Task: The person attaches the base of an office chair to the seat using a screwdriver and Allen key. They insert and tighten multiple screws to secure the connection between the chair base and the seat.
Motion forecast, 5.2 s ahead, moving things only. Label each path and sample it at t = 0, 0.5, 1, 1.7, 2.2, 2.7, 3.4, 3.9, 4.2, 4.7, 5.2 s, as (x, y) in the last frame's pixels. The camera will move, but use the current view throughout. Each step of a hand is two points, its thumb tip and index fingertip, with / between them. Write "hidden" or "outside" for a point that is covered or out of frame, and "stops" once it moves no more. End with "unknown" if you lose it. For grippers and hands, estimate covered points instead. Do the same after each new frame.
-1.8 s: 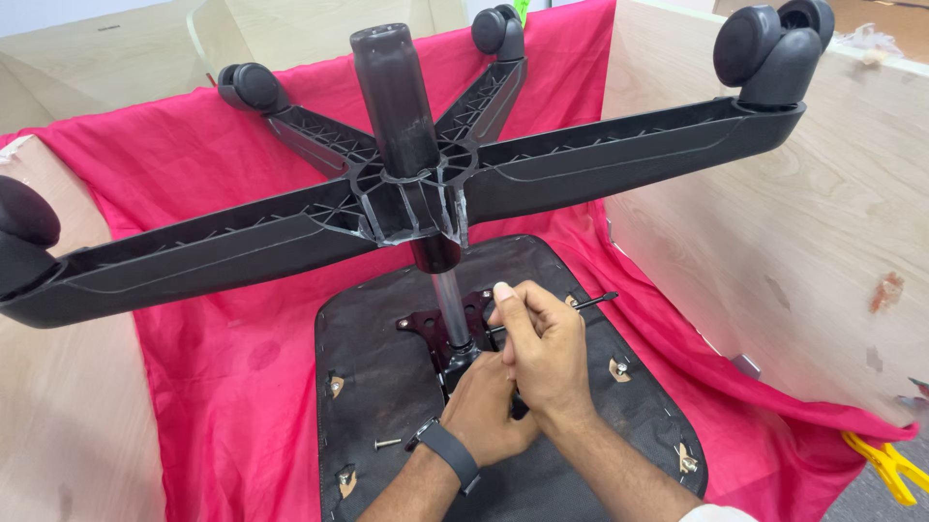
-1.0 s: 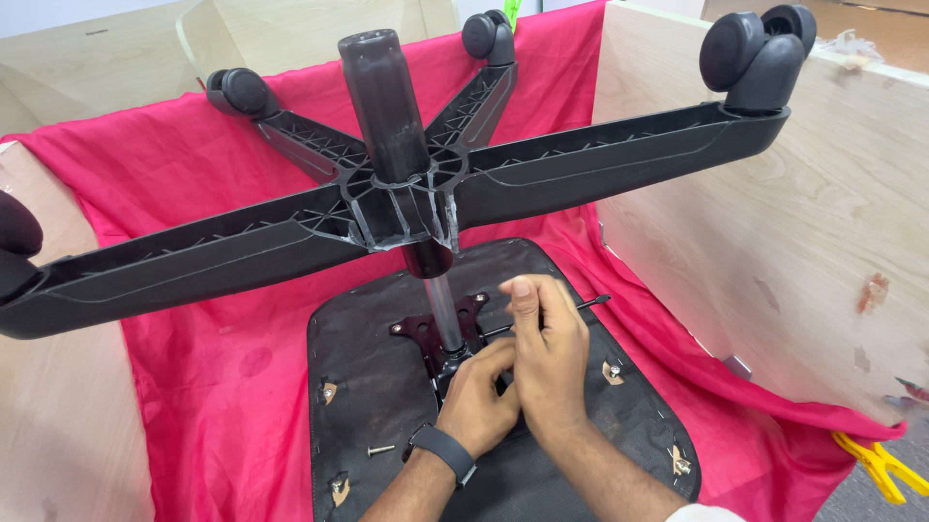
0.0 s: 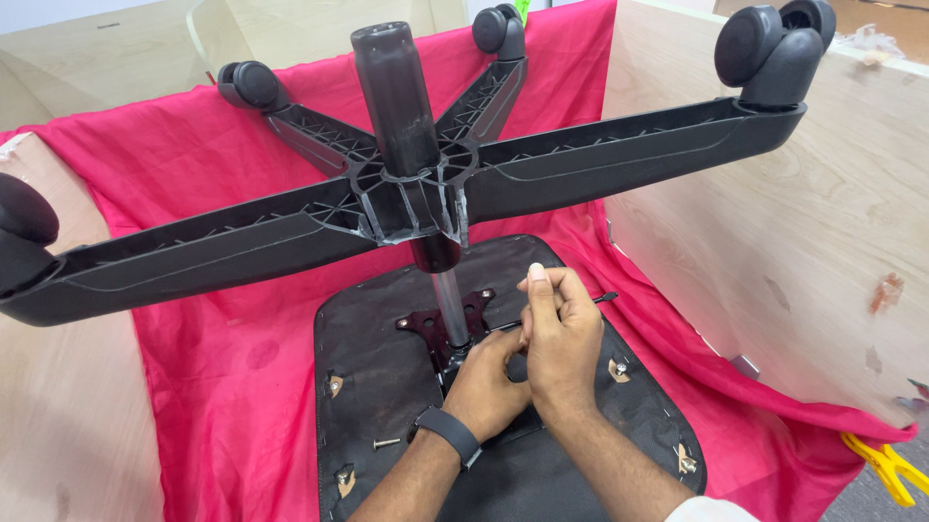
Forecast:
left hand: (541, 381)/(537, 344) (534, 371)/(537, 339) (542, 377)/(529, 353) (538, 378)/(528, 366) (541, 365)/(536, 341) (542, 360)/(531, 346) (541, 361)/(534, 338) (540, 364)/(536, 344) (546, 363)/(546, 339) (541, 360)/(524, 341) (545, 364)/(531, 336)
right hand: (536, 273)/(523, 294) (515, 280)/(533, 274) (540, 266)/(520, 293) (499, 299)/(512, 288) (527, 308)/(518, 281) (511, 321)/(522, 294) (501, 328)/(516, 290) (507, 328)/(522, 287) (529, 313)/(527, 280) (518, 328)/(523, 291) (512, 330)/(538, 288)

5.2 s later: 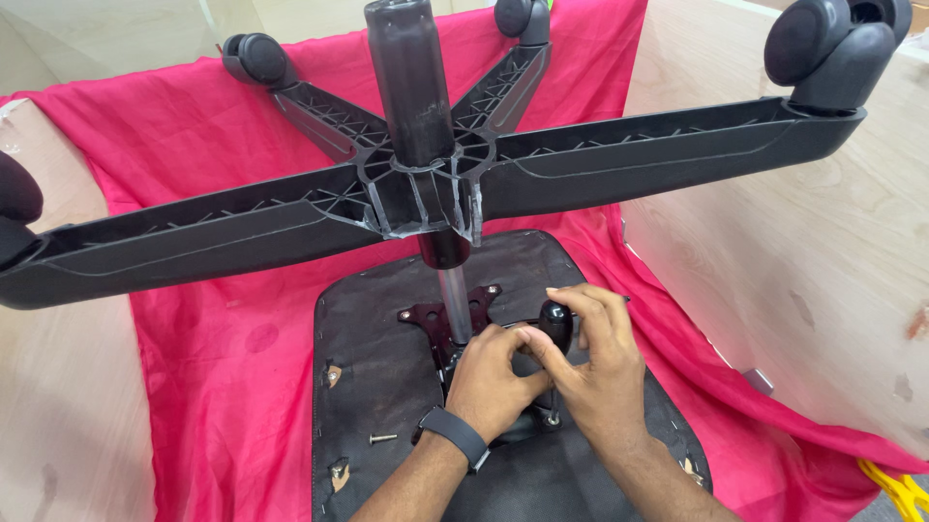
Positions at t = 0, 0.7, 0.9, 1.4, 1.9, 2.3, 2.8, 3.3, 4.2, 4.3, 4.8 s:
black-handled screwdriver: (556, 342) (570, 348) (568, 345) (556, 344) (564, 339) (568, 332) (574, 340) (586, 338) (568, 330) (571, 340) (552, 335)
left hand: (556, 373)/(542, 342) (560, 372)/(558, 345) (566, 376)/(560, 338) (553, 372)/(551, 346) (563, 371)/(564, 340) (565, 376)/(554, 350) (567, 384)/(560, 352) (564, 385)/(561, 346) (567, 370)/(567, 341) (564, 371)/(563, 330) (556, 373)/(558, 340)
right hand: (524, 336)/(554, 294) (528, 336)/(570, 299) (536, 319)/(562, 307) (519, 344)/(559, 296) (540, 333)/(571, 294) (556, 320)/(571, 284) (548, 325)/(575, 291) (563, 317)/(589, 294) (552, 317)/(571, 270) (536, 323)/(559, 293) (525, 333)/(555, 300)

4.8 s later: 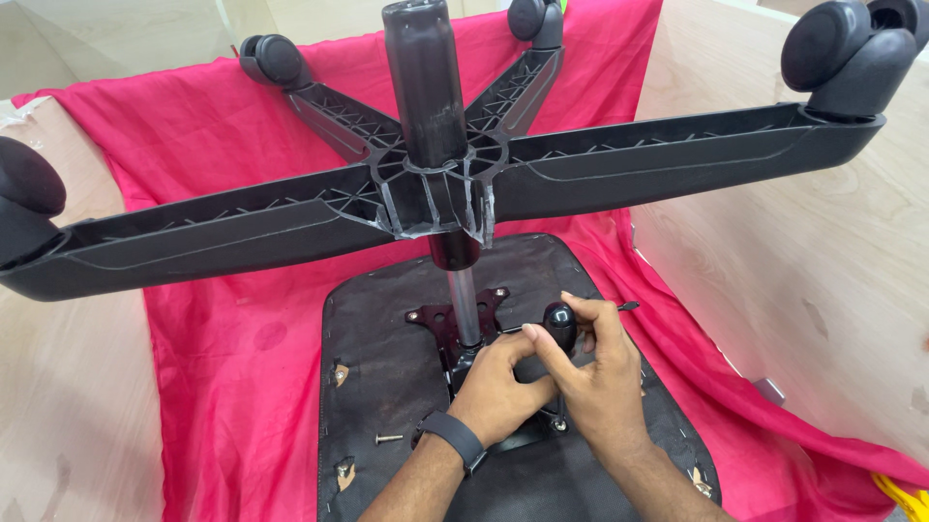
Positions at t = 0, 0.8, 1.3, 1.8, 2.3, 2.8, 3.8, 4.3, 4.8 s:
black-handled screwdriver: (560, 339) (579, 343) (572, 344) (569, 333) (562, 344) stops
left hand: (564, 377)/(566, 344) (566, 383)/(567, 356) (569, 384)/(570, 366) (567, 379)/(568, 351) (563, 382)/(556, 348) (563, 377)/(557, 350) (564, 377)/(557, 352) (561, 369)/(561, 352) (565, 367)/(569, 344)
right hand: (533, 336)/(563, 304) (548, 325)/(568, 304) (550, 334)/(558, 305) (544, 328)/(579, 295) (535, 334)/(560, 294) (532, 332)/(550, 297) (539, 327)/(559, 296) (542, 323)/(565, 292) (575, 316)/(568, 290)

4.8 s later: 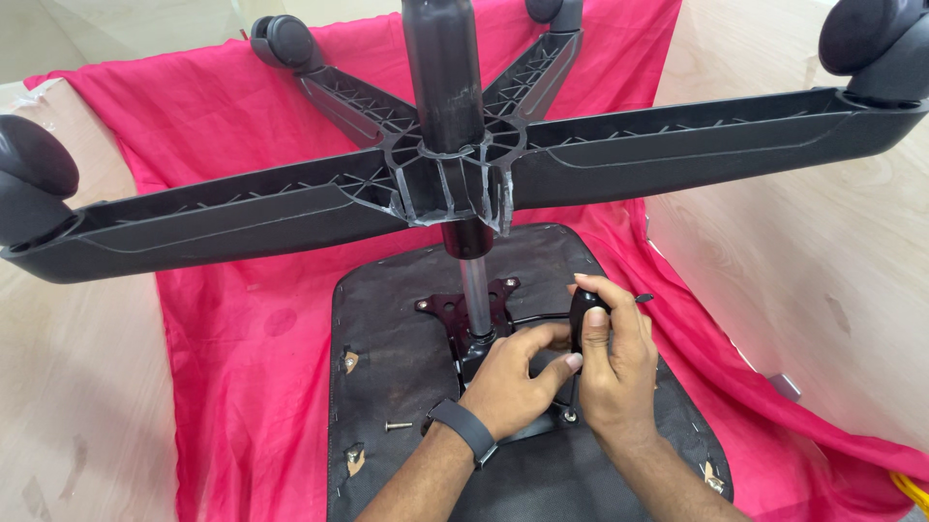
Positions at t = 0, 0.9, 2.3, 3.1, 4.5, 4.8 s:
left hand: (579, 359)/(583, 335) (571, 373)/(559, 341) (574, 368)/(567, 327) (572, 380)/(568, 355) (583, 365)/(572, 338) (591, 363)/(589, 314)
right hand: (591, 307)/(584, 280) (542, 322)/(556, 292) (550, 324)/(588, 274) (554, 324)/(562, 295) (561, 319)/(582, 288) (575, 315)/(585, 286)

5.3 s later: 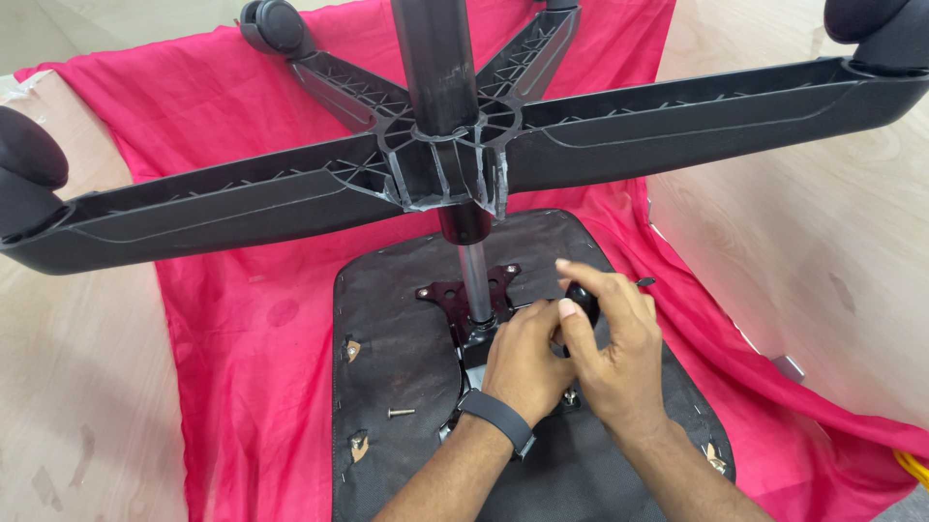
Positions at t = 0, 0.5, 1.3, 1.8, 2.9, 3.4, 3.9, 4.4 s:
black-handled screwdriver: (579, 319) (590, 313) (570, 308) (569, 311) (621, 310) (620, 311) (623, 312) (612, 309)
silver screw: (572, 396) (569, 397) (568, 398) (568, 400) (584, 410) (583, 403) (587, 406) hidden
left hand: (577, 346)/(561, 334) (589, 349)/(583, 323) (576, 355)/(551, 345) (575, 359)/(558, 339) (586, 414)/(584, 406) (590, 404)/(583, 395) (590, 413)/(578, 402) (559, 445)/(559, 437)
right hand: (560, 309)/(564, 269) (581, 293)/(591, 265) (548, 304)/(569, 254) (539, 304)/(567, 257) (609, 290)/(629, 256) (609, 292)/(627, 258) (613, 292)/(633, 260) (595, 292)/(624, 255)

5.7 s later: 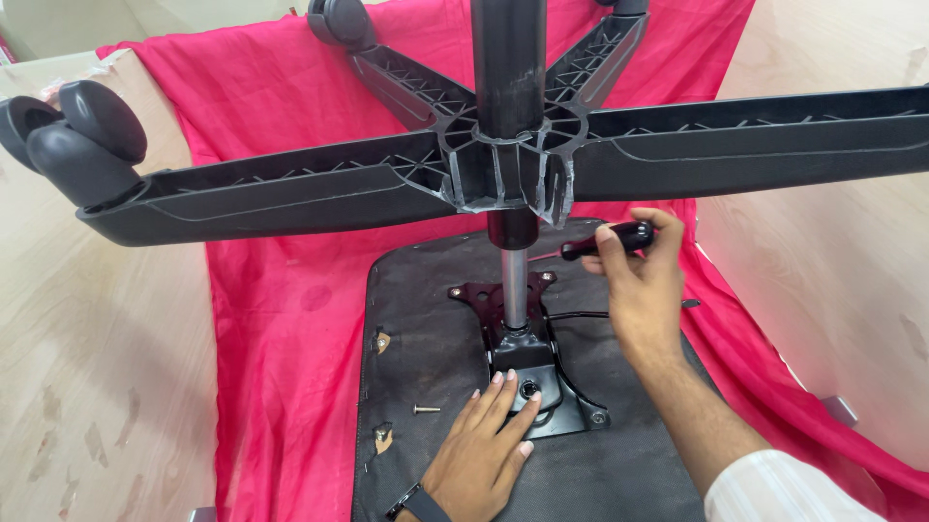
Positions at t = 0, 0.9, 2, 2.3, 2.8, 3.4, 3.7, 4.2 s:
black-handled screwdriver: (598, 244) (477, 259) (471, 244) (471, 247) (461, 251) stops
left hand: (526, 448)/(533, 396) (445, 295)/(443, 276) (475, 267)/(463, 245) (460, 261)/(462, 235) (449, 255)/(457, 234) (448, 263)/(457, 241) (450, 267)/(457, 241) (461, 273)/(456, 244)
right hand: (606, 233)/(634, 218) (489, 254)/(485, 235) (478, 246)/(491, 233) (475, 244)/(492, 238) (463, 245)/(467, 230) (469, 243)/(473, 241) (463, 245)/(466, 239) (468, 257)/(467, 249)

